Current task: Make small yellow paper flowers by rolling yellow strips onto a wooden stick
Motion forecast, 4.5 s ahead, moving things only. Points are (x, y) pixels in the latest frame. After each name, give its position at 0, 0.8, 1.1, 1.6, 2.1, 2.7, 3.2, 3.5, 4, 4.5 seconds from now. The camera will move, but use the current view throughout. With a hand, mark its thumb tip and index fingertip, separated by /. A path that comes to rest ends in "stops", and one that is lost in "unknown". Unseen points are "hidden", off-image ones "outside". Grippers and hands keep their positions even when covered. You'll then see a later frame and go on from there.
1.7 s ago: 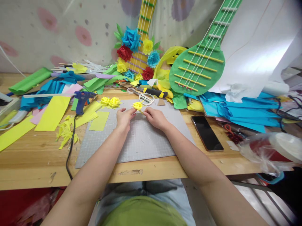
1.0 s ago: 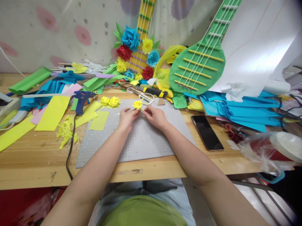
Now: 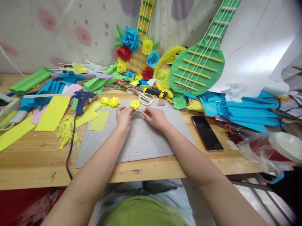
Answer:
small yellow paper flower: (135, 105) (137, 107) (139, 108) (145, 104) (144, 106) (144, 106) (144, 107) stops
thin wooden stick: (141, 111) (146, 109) (146, 110) (142, 108) (139, 109) (139, 110) (138, 110) (137, 111) (135, 113) (137, 116)
left hand: (133, 108)/(125, 107) (136, 109)/(128, 107) (137, 110)/(130, 107) (138, 107)/(135, 108) (139, 110)/(134, 107) (139, 107)/(135, 107) (136, 107)/(133, 107) (137, 108)/(132, 106) (137, 109)/(130, 109) (140, 114)/(137, 110)
right hand: (143, 115)/(145, 115) (145, 111)/(147, 108) (147, 112)/(147, 112) (148, 112)/(149, 112) (147, 113)/(148, 113) (147, 114)/(148, 114) (146, 115)/(146, 114) (145, 116)/(145, 115) stops

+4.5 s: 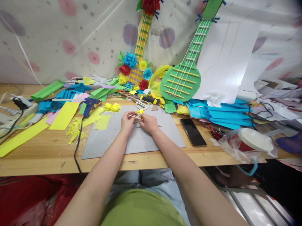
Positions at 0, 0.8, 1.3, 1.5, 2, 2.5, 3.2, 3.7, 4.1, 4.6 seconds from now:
thin wooden stick: (134, 117) (140, 117) (135, 116) (135, 116) (135, 116) (145, 115) (137, 118) (138, 118) (139, 115) (140, 116)
left hand: (137, 115)/(134, 113) (138, 118)/(139, 114) (137, 117)/(139, 114) (137, 116)/(138, 114) (137, 116)/(137, 114) (135, 117)/(134, 112) (133, 113)/(133, 112) (136, 116)/(132, 112) (131, 114)/(126, 113) (134, 117)/(127, 110)
right hand: (141, 120)/(141, 119) (146, 120)/(147, 121) (146, 117)/(148, 118) (146, 118)/(148, 118) (145, 118)/(147, 118) (145, 120)/(146, 120) (142, 120)/(141, 119) (142, 120)/(142, 119) (139, 115)/(142, 117) (141, 116)/(142, 119)

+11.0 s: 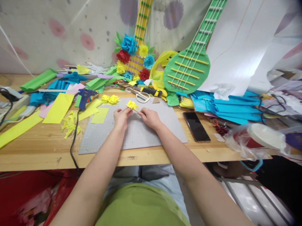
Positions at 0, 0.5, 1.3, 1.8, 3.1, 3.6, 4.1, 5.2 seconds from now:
small yellow paper flower: (132, 105) (132, 105) (132, 105) (132, 105) (133, 106) (133, 106) (131, 106) (138, 109)
thin wooden stick: (136, 111) (136, 111) (136, 111) (136, 111) (136, 112) (136, 112) (136, 111) (144, 108)
left hand: (130, 108)/(121, 108) (130, 108)/(120, 109) (130, 108)/(120, 108) (129, 107)/(122, 108) (128, 107)/(120, 108) (129, 108)/(122, 108) (128, 108)/(120, 108) (136, 109)/(128, 106)

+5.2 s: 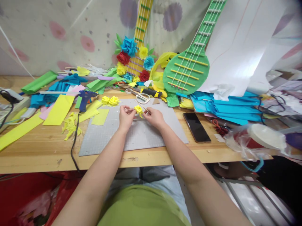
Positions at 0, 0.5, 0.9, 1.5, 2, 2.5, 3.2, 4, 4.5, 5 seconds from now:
small yellow paper flower: (139, 110) (144, 105) (145, 107) (145, 107) (144, 108) stops
thin wooden stick: (144, 109) (138, 111) stops
left hand: (136, 111)/(129, 108) (144, 116)/(137, 109) (143, 114)/(136, 109) (141, 114)/(135, 109) (141, 113)/(136, 108) (140, 114)/(135, 107) (140, 113)/(135, 105) (142, 114)/(137, 106) (142, 114)/(137, 106) (140, 115)/(137, 108)

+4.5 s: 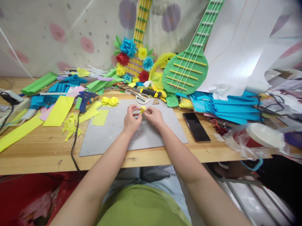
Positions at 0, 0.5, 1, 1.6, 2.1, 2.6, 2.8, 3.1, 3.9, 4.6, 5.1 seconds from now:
small yellow paper flower: (143, 109) (142, 110) (141, 111) (140, 110) (140, 109) (141, 106) (139, 106) (139, 107) (136, 104) (139, 102) (137, 103)
thin wooden stick: (138, 110) (137, 111) (136, 111) (144, 111) (135, 111) (140, 111) (141, 111) (141, 112) (137, 109) (136, 114) (136, 112)
left hand: (141, 115)/(137, 107) (139, 116)/(136, 108) (139, 115)/(135, 108) (140, 113)/(137, 112) (138, 110)/(137, 111) (139, 109)/(137, 112) (138, 109)/(137, 111) (138, 109)/(137, 111) (134, 109)/(134, 109) (136, 109)/(137, 108) (134, 108)/(132, 109)

